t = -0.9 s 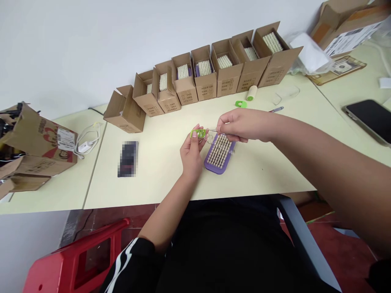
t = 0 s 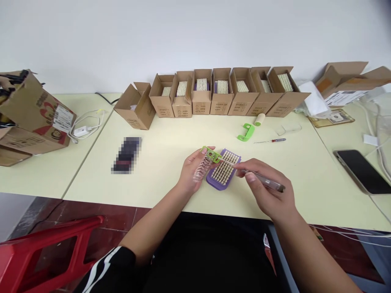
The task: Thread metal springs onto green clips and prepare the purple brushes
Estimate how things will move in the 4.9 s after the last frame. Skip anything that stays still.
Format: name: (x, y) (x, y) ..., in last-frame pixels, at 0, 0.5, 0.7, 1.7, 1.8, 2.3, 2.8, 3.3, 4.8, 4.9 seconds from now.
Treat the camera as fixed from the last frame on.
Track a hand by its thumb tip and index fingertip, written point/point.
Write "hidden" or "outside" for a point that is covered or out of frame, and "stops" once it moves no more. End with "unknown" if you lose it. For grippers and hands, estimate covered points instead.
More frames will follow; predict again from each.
small green clip: (213, 155) (216, 158) (218, 159) (221, 162) (220, 162) (220, 160) (216, 158) stops
metal coil spring: (202, 169) (219, 197) (222, 198) (239, 194) (232, 196) (232, 196) (224, 188) (218, 169) (234, 168) (231, 169)
clear-handled screwdriver: (258, 177) (257, 174) (259, 170) (257, 159) (257, 159) (243, 179) (238, 187) (237, 180) (242, 178) (244, 180)
left hand: (206, 149)/(214, 150) (212, 154)/(220, 154) (214, 157)/(223, 155) (221, 165)/(232, 161) (222, 165)/(232, 161) (217, 162)/(226, 158) (214, 161)/(222, 155) (208, 155)/(214, 152) (211, 159)/(217, 153) (211, 159)/(217, 153)
right hand: (246, 177)/(236, 169) (243, 174)/(232, 170) (241, 169)/(233, 168) (240, 156)/(238, 167) (239, 156)/(238, 168) (230, 172)/(226, 174) (228, 182)/(222, 177) (228, 177)/(222, 171) (231, 172)/(224, 171) (231, 172)/(224, 172)

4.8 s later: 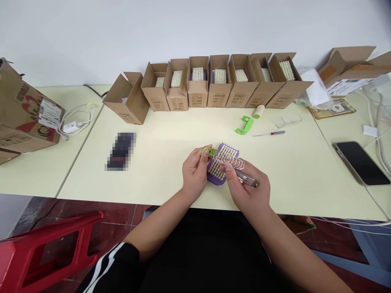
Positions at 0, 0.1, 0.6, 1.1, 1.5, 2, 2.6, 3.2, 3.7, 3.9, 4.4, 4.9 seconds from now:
small green clip: (211, 151) (211, 151) (212, 153) (209, 152) (205, 149) (205, 148) (208, 144) (209, 147) (208, 145) stops
metal coil spring: (231, 163) (228, 164) (228, 161) (216, 162) (224, 167) (231, 161) (230, 164) (228, 167) (229, 169) (231, 170) (235, 164) (231, 173)
clear-handled screwdriver: (239, 174) (241, 176) (242, 173) (234, 173) (226, 177) (232, 173) (237, 170) (242, 167) (238, 169) (239, 168) (242, 159) (243, 162)
left hand: (207, 154)/(214, 147) (207, 154)/(214, 148) (208, 156)/(215, 149) (207, 155)/(213, 149) (201, 150)/(208, 145) (203, 152)/(209, 144) (201, 143)/(207, 138) (206, 151)/(213, 144) (203, 148)/(209, 142) (203, 148)/(209, 141) (203, 148)/(210, 139) (206, 149)/(211, 138)
right hand: (228, 167)/(221, 166) (228, 168)/(221, 168) (229, 166)/(222, 170) (223, 167)/(217, 168) (217, 172)/(211, 167) (221, 167)/(215, 164) (228, 166)/(221, 163) (230, 159)/(223, 161) (229, 163)/(220, 163) (231, 162)/(222, 163) (237, 153)/(232, 154) (232, 157)/(231, 156)

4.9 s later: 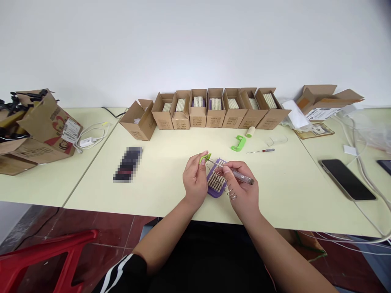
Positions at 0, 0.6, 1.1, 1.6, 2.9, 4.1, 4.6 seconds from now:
metal coil spring: (225, 182) (222, 186) (223, 184) (223, 183) (229, 171) (221, 181) (222, 178)
clear-handled screwdriver: (234, 173) (234, 173) (234, 173) (233, 177) (233, 171) (242, 161) (239, 169)
right hand: (225, 168)/(225, 168) (224, 168)/(223, 169) (225, 167)/(223, 169) (224, 172)/(223, 172) (231, 166)/(228, 169) (232, 157)/(233, 159) (229, 164)/(227, 166)

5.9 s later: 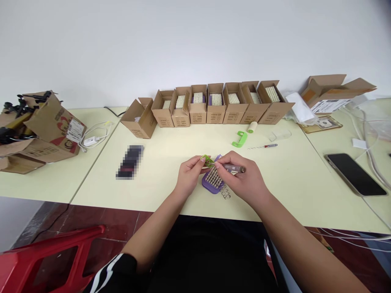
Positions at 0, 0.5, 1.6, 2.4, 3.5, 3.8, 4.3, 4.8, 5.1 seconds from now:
small green clip: (207, 160) (207, 159) (207, 159) (204, 151) (202, 150) (202, 150) (202, 151) (198, 151) (195, 152)
metal coil spring: (221, 186) (221, 188) (209, 170) (206, 161) (205, 162) (206, 162) (209, 160) (221, 157) (219, 145)
clear-handled screwdriver: (231, 168) (225, 171) (217, 180) (206, 166) (206, 173) (208, 172) (213, 159) (219, 158) (231, 141)
left hand: (207, 158)/(212, 159) (208, 158)/(212, 160) (203, 156)/(209, 162) (201, 149)/(204, 156) (199, 151)/(203, 152) (200, 149)/(204, 156) (200, 150)/(206, 152) (195, 151)/(200, 153) (192, 150)/(195, 154)
right hand: (217, 166)/(217, 169) (215, 169)/(214, 171) (211, 176)/(207, 178) (209, 173)/(202, 171) (212, 170)/(202, 171) (208, 167)/(204, 168) (206, 157)/(207, 159) (213, 154)/(213, 154) (225, 137)/(228, 139)

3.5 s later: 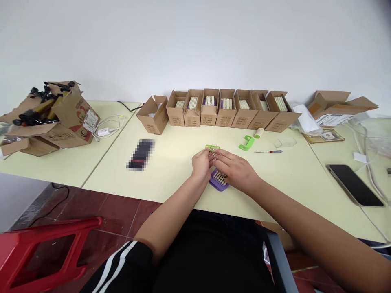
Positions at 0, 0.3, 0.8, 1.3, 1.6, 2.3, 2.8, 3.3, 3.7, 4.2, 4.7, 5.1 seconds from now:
metal coil spring: (214, 160) (216, 159) (220, 157) (231, 155) (230, 144) (229, 146) (223, 150) (223, 150) (223, 150) (220, 157) (238, 136) (240, 138)
clear-handled screwdriver: (219, 167) (221, 166) (228, 154) (234, 153) (246, 140) (248, 145) (282, 140) (267, 162) (268, 164) (270, 167) stops
purple brush with white bristles: (222, 175) (222, 175) (222, 175) (222, 175) (222, 175) (222, 175) (222, 175) (227, 172) (226, 175) (191, 152) (214, 135) (218, 137)
left hand: (211, 148)/(214, 149) (213, 145)/(215, 153) (213, 146)/(217, 150) (206, 147)/(211, 150) (203, 147)/(206, 151) (208, 149)/(211, 146) (215, 155)/(219, 148) (225, 193)/(234, 161) (222, 194)/(230, 162) (197, 160)/(188, 141) (221, 145)/(217, 126) (213, 165)/(209, 142)
right hand: (222, 165)/(213, 166) (219, 163)/(215, 164) (219, 152)/(219, 155) (227, 150)/(225, 151) (238, 136)/(240, 139) (243, 138)/(243, 142) (279, 130)/(273, 137) (265, 162)/(265, 161) (250, 149)/(251, 145) (225, 162)/(227, 155) (238, 138)/(240, 136) (253, 142)/(256, 142)

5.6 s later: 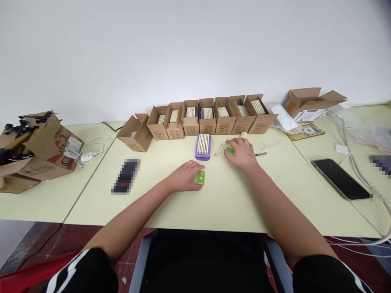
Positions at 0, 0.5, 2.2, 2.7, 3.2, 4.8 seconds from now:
small green clip: (201, 177) (216, 148) stops
small open cardboard box: (260, 115) (260, 115) hidden (260, 101) (225, 161) (172, 176)
purple brush with white bristles: (258, 107) (258, 107) hidden (260, 90) hidden (224, 187)
left hand: (202, 186)/(206, 173) (218, 156)/(217, 146) (209, 204)/(215, 203) (208, 196)/(214, 198) (197, 188)/(198, 165) (157, 181)/(171, 173)
right hand: (224, 150)/(224, 144) (233, 150)/(233, 148) unknown

